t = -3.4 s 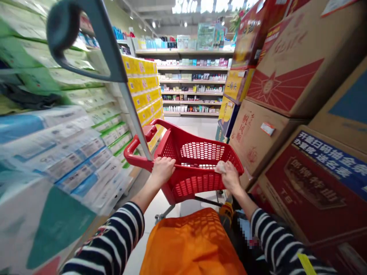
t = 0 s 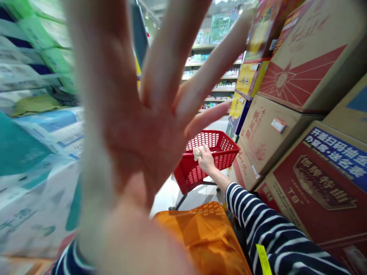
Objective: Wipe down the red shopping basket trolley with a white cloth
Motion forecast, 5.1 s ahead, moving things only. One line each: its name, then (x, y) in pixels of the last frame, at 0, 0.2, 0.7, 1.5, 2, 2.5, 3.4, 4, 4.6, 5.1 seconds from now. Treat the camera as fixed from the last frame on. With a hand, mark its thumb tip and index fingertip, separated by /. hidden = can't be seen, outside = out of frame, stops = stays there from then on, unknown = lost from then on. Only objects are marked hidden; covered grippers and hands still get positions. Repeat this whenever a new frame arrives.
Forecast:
red shopping basket trolley: (198, 159) (197, 153) (193, 153) (194, 158) (194, 158) (193, 157) (192, 156) stops
white cloth: (197, 153) (180, 150) (186, 154) (175, 176) (179, 182) (191, 171) (199, 171) (203, 172) (203, 179) (218, 162)
left hand: (129, 139)/(151, 128) (167, 147)/(161, 134) (162, 152)/(163, 148) (175, 176)/(176, 173) (170, 190)/(171, 180) (180, 188)/(187, 175) (198, 176)/(199, 173) (199, 184)/(201, 175) (203, 174)/(206, 175) (205, 182)/(206, 171)
right hand: (199, 154)/(196, 147) (183, 155)/(179, 145) (191, 157)/(186, 151) (174, 181)/(170, 173) (178, 184)/(172, 182) (190, 180)/(185, 176) (198, 182)/(195, 175) (204, 180)/(200, 173) (202, 187)/(202, 177) (220, 165)/(217, 158)

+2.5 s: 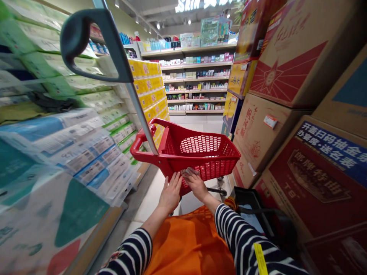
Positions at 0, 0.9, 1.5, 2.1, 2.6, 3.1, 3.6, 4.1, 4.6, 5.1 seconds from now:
white cloth: (188, 173) (195, 173) (200, 173) (200, 181) (214, 162) (232, 157) (237, 156) (219, 161) (197, 179) (187, 169)
left hand: (177, 192)/(183, 177) (194, 178)/(195, 174) (196, 186)/(198, 176) (199, 176)/(203, 177) (201, 183)/(203, 172) (205, 180)/(210, 169) (209, 181)/(216, 171) (203, 179)/(208, 168) (193, 182)/(196, 169) (186, 171)/(188, 170)
right hand: (187, 182)/(181, 178) (195, 184)/(191, 177) (201, 182)/(197, 175) (200, 189)/(198, 178) (216, 165)/(212, 158) (231, 167)/(229, 158) (234, 165)/(235, 157) (219, 167)/(218, 158) (198, 185)/(191, 179) (187, 181)/(184, 171)

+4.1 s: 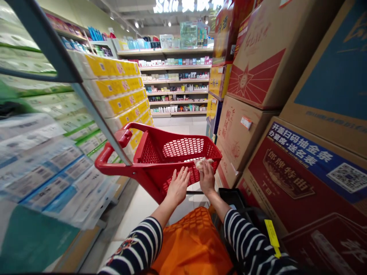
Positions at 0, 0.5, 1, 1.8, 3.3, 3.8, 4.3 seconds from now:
white cloth: (202, 163) (180, 185) (167, 177) (185, 170) (143, 187) (138, 158) (130, 104)
left hand: (185, 185)/(191, 172) (175, 190)/(178, 175) (166, 179)/(168, 177) (174, 190)/(178, 176) (131, 208)/(136, 187) (124, 168)/(122, 159) (140, 167)/(137, 163)
right hand: (201, 170)/(201, 161) (181, 191)/(174, 186) (168, 190)/(163, 179) (190, 178)/(183, 170) (147, 194)/(139, 192) unknown

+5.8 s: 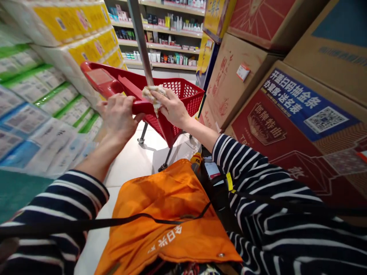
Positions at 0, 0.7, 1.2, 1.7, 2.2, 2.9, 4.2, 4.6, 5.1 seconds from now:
red shopping basket trolley: (163, 103) (158, 102) (146, 108) (142, 106) (151, 105) stops
white cloth: (153, 95) (154, 98) (173, 97) (150, 95) (143, 92) (152, 85) (155, 92) (127, 92) (88, 94)
left hand: (146, 111)/(135, 99) (152, 107)/(140, 97) (163, 110)/(155, 92) (139, 110)/(131, 92) (139, 116)/(136, 94) (130, 120)/(126, 95) (154, 99)/(155, 83) (123, 104)/(119, 82) (87, 104)/(87, 89)
right hand: (161, 103)/(151, 93) (164, 105)/(152, 95) (180, 98)/(170, 94) (155, 102)/(149, 93) (155, 100)/(143, 84) (165, 97)/(149, 83) (172, 107)/(165, 93) stops

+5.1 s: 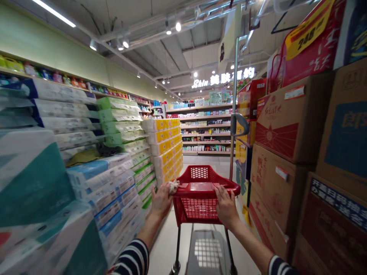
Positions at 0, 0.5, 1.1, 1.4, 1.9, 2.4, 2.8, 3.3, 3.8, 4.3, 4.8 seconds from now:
white cloth: (173, 186) (208, 187) (212, 188) (181, 186) (191, 186) (208, 187) (195, 183) (207, 194) (214, 189) (229, 184) (230, 184)
left hand: (171, 192)/(174, 183) (204, 194)/(205, 183) (209, 194)/(210, 183) (180, 191)/(181, 182) (187, 192)/(189, 183) (205, 191)/(206, 182) (196, 188)/(195, 179) (202, 197)/(199, 183) stops
right hand: (221, 201)/(214, 187) (222, 201)/(215, 185) (224, 201)/(217, 187) (223, 200)/(216, 189) (226, 201)/(217, 188) (231, 200)/(224, 185) (233, 197)/(227, 183) (213, 195)/(207, 187) (220, 190)/(214, 181) (233, 184)/(228, 178) (229, 186)/(225, 181)

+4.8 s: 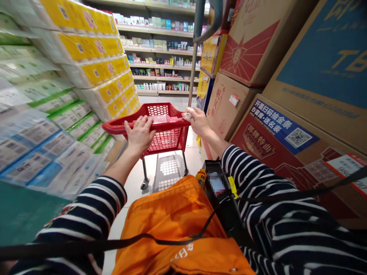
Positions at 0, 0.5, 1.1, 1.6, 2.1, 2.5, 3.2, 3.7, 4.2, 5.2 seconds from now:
white cloth: (188, 115) (183, 120) (176, 119) (163, 123) (184, 119) (187, 128) (171, 132) (180, 156) (181, 132) (177, 149)
left hand: (155, 130)/(153, 119) (142, 130)/(137, 119) (143, 131)/(140, 125) (158, 133)/(153, 127) (177, 137)/(169, 126) (174, 143)/(170, 128) (161, 149)/(164, 135) (168, 167)/(167, 154) (175, 145)/(180, 145) (171, 158)/(167, 145)
right hand: (186, 117)/(183, 112) (185, 123)/(181, 118) (179, 124)/(174, 117) (166, 127)/(159, 122) (188, 123)/(180, 119) (186, 129)/(180, 123) (173, 138)/(167, 135) (181, 157)/(176, 156) (182, 139)/(175, 135) (179, 152)/(173, 150)

